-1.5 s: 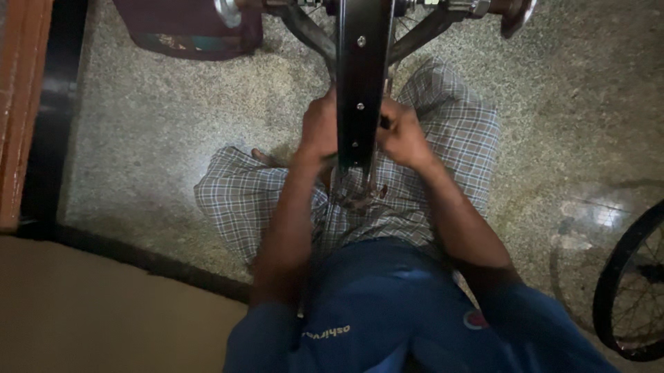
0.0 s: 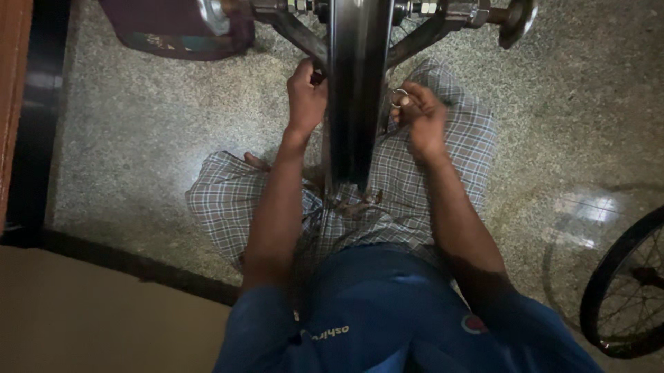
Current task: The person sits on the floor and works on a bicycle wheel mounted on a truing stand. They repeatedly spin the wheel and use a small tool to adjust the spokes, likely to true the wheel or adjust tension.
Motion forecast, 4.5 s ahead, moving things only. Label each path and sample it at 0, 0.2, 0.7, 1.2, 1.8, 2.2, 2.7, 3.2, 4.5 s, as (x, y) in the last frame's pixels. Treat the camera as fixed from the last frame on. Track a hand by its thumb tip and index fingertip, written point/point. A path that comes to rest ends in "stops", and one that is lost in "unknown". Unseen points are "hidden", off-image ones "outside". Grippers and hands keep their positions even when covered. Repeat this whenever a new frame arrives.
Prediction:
small metal ring spoke wrench: (399, 98) (398, 98) (396, 97) (397, 98) (398, 115) (385, 127) (378, 127) (374, 134) (370, 163)
right hand: (403, 99)/(403, 85) (402, 99)/(401, 86) (400, 97)/(398, 86) (402, 98)/(400, 85) (406, 118)/(410, 100) (391, 135)/(387, 127) (385, 140)/(381, 132) (362, 153)/(368, 140) (353, 191)/(361, 177)

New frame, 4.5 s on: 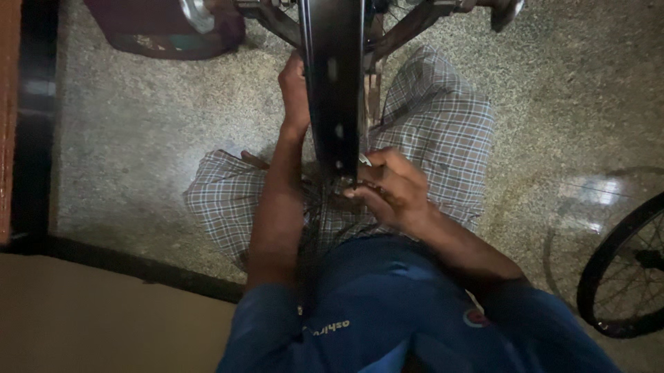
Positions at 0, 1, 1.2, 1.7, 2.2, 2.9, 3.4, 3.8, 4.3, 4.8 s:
black spoked bicycle wheel: (334, 81) (343, 77) (344, 78) (344, 79) (345, 80) (335, 76) (317, 69) (330, 73) (319, 74) (317, 66)
small metal ring spoke wrench: (364, 160) hidden hidden hidden hidden hidden (389, 44) hidden hidden hidden
left hand: (324, 60)/(320, 55) (355, 116)/(343, 96) (348, 114)/(344, 101) (358, 130)/(357, 115) (319, 163)/(334, 153) (295, 169)/(292, 136) (331, 150)/(313, 120) (307, 137)/(295, 90) (296, 140)/(285, 92) (299, 141)/(294, 93)
right hand: (348, 189)/(355, 175) (369, 108)/(362, 93) (366, 114)/(360, 105) (372, 119)/(365, 115) (345, 156)/(337, 148) (320, 120)/(346, 115) (372, 79)/(387, 61) (364, 89)/(346, 80) (315, 101)/(349, 92) (355, 104)/(336, 79)

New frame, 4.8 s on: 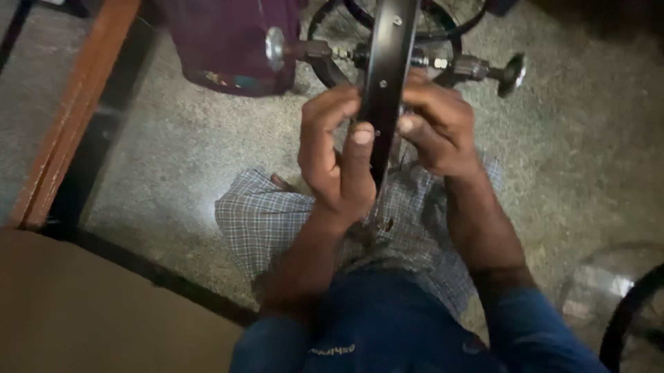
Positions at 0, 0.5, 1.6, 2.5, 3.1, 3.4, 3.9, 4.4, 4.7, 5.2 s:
black spoked bicycle wheel: (384, 83) (386, 81) (403, 76) stops
small metal ring spoke wrench: hidden hidden (438, 128) (432, 127) (439, 125) (480, 140) (526, 50) (546, 48) (540, 44) (544, 48)
left hand: (360, 131)/(359, 104) (369, 141)/(361, 117) (353, 150)/(352, 153) (350, 161)/(349, 163) (352, 160)/(349, 162) (342, 142)/(340, 141) (356, 58)/(358, 44) (371, 145)/(384, 144) (363, 150)/(368, 156) (378, 164)/(379, 154)
right hand: (393, 123)/(383, 104) (365, 126)/(393, 126) (446, 128)/(443, 128) (434, 125)/(433, 121) (445, 124)/(444, 126) (472, 137)/(459, 137) (493, 47)/(494, 56) (513, 47)/(512, 52) (505, 44)/(505, 48) (508, 47)/(504, 50)

